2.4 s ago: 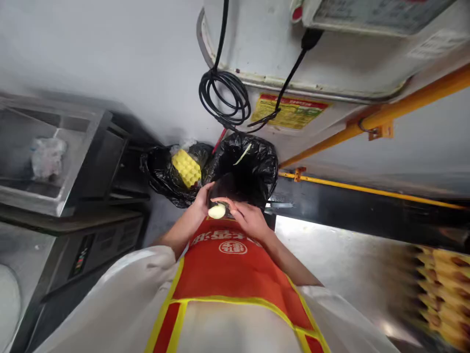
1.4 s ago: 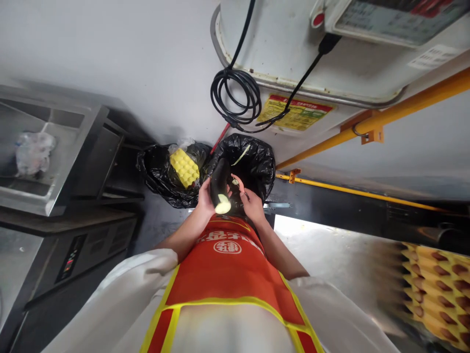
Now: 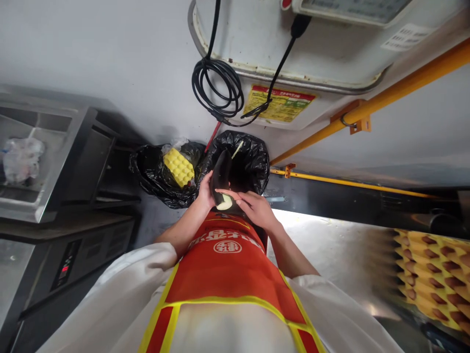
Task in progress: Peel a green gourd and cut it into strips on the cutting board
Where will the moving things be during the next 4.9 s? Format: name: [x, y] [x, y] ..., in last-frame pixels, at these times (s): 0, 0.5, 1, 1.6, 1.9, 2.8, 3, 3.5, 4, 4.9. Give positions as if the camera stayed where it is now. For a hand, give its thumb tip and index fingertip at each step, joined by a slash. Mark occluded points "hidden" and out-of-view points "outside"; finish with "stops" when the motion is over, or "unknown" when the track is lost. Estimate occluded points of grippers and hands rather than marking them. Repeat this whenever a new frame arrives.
dark-skinned green gourd: [221, 180] hidden hidden [215, 187] [209, 183] [213, 182] [218, 188] [215, 193] [215, 184] [208, 179]
pink vegetable peeler: [228, 193] [227, 191] [237, 162] [244, 163] [229, 179] [221, 198] [225, 187] [235, 157] [248, 164] [222, 194]
right hand: [237, 201]/[232, 199] [236, 197]/[231, 197] [240, 166]/[241, 172] [235, 172]/[240, 173] [234, 185]/[232, 189] [230, 204]/[227, 208] [231, 193]/[228, 196] [237, 160]/[238, 170] [242, 175]/[240, 173] [228, 201]/[226, 203]

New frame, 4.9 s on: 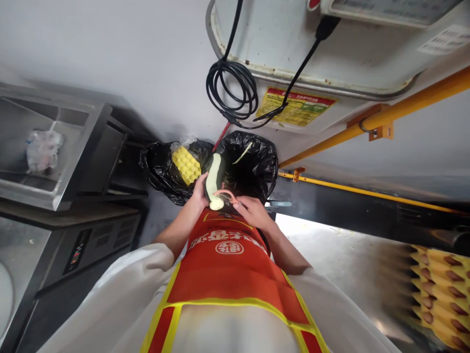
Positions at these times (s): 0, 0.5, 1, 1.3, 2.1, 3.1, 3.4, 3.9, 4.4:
dark-skinned green gourd: [215, 179] [216, 179] [222, 188] [222, 192] [214, 180] [225, 197] [221, 196] [222, 193] [216, 186]
pink vegetable peeler: [228, 195] [226, 196] [233, 181] [238, 170] [229, 196] [238, 180] [244, 163] [249, 162] [244, 169]
left hand: [209, 173]/[219, 175] [209, 173]/[219, 175] [216, 178]/[227, 181] [218, 181]/[230, 186] [209, 175]/[223, 180] [221, 187]/[234, 193] [216, 191]/[228, 197] [218, 186]/[226, 185] [209, 179]/[220, 182]
right hand: [235, 203]/[232, 205] [232, 205]/[227, 206] [235, 189]/[231, 191] [240, 178]/[238, 181] [237, 203]/[232, 204] [244, 188]/[241, 189] [247, 171]/[244, 173] [242, 174]/[245, 180] [245, 179]/[242, 179]

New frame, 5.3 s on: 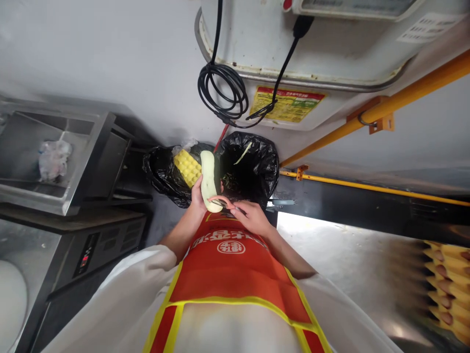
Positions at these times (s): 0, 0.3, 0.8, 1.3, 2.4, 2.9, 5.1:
dark-skinned green gourd: [210, 180] [216, 187] [216, 197] [219, 195] [212, 185] [218, 200] [216, 193]
pink vegetable peeler: [224, 201] [226, 195] [240, 164] [244, 165] [224, 197] [240, 170] [225, 194]
left hand: [203, 176]/[216, 176] [211, 181]/[224, 186] [211, 191]/[224, 197] [218, 192]/[224, 187] [208, 178]/[218, 180] [219, 194]/[226, 198] [216, 183]/[224, 190]
right hand: [231, 210]/[229, 211] [233, 204]/[229, 205] [244, 172]/[241, 173] [236, 177]/[239, 182] [231, 206]/[228, 209] [243, 177]/[243, 185] [230, 200]/[228, 201]

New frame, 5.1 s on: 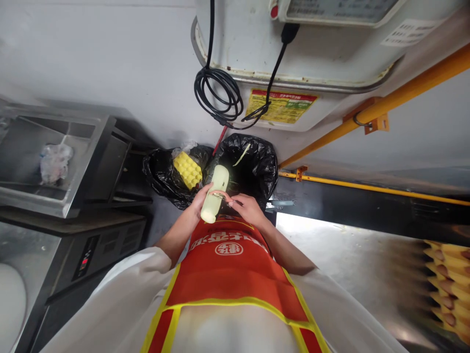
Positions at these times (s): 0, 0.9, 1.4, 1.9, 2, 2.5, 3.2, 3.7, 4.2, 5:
dark-skinned green gourd: [215, 194] [218, 197] [214, 195] [204, 197] [204, 197] [213, 196] [212, 197] [212, 195] [210, 195] [207, 183]
pink vegetable peeler: [224, 195] [232, 189] [243, 176] [286, 183] [301, 187] [288, 206] [227, 190] [234, 171] [231, 174] [220, 191]
left hand: [215, 184]/[223, 191] [218, 187]/[228, 192] [211, 186]/[222, 191] [202, 190]/[212, 193] [203, 190]/[212, 193] [211, 187]/[221, 191] [214, 186]/[224, 192] [210, 188]/[220, 193] [209, 187]/[220, 192] [203, 176]/[215, 179]
right hand: [229, 201]/[227, 202] [236, 196]/[235, 197] [245, 188]/[243, 185] [285, 198]/[284, 189] [292, 206]/[292, 197] [286, 218]/[285, 214] [233, 198]/[229, 201] [238, 179]/[236, 178] [236, 181]/[234, 182] [228, 199]/[224, 201]

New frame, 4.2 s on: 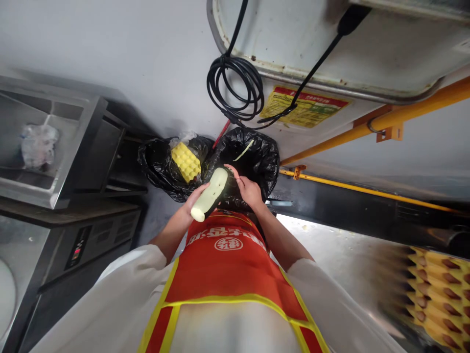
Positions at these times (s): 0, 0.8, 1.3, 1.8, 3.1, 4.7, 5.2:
dark-skinned green gourd: [211, 193] [208, 180] [206, 176] [202, 176] [212, 191] [168, 225] [181, 213]
pink vegetable peeler: [234, 172] [223, 191] [219, 198] [222, 188] [248, 158] hidden hidden
left hand: [210, 184]/[221, 190] [204, 172]/[217, 177] [202, 168]/[215, 172] [195, 168]/[212, 173] [211, 181]/[224, 187] [163, 219]/[168, 223] unknown
right hand: [238, 180]/[236, 180] [231, 200]/[226, 200] [227, 206]/[223, 209] [227, 196]/[222, 199] [238, 170]/[241, 174] unknown

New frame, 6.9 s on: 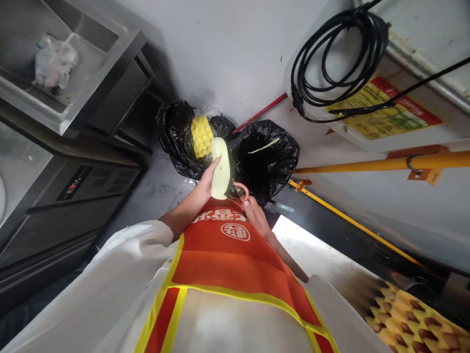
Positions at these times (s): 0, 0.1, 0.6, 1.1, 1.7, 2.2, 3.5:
dark-skinned green gourd: [222, 169] [224, 166] [225, 163] [232, 176] [237, 188] stops
pink vegetable peeler: [243, 191] [240, 189] [243, 187] [246, 177] [269, 164] [281, 158] [263, 161]
left hand: [218, 159]/[228, 165] [222, 157]/[229, 161] [222, 154]/[230, 159] [234, 165]/[243, 171] [239, 183]/[245, 187] [237, 178]/[245, 173] [241, 176]/[247, 184]
right hand: [246, 200]/[240, 200] [243, 203]/[238, 200] [246, 199]/[241, 195] [250, 188]/[244, 186] [268, 168]/[260, 176] [266, 167]/[267, 172] [268, 170]/[262, 171]

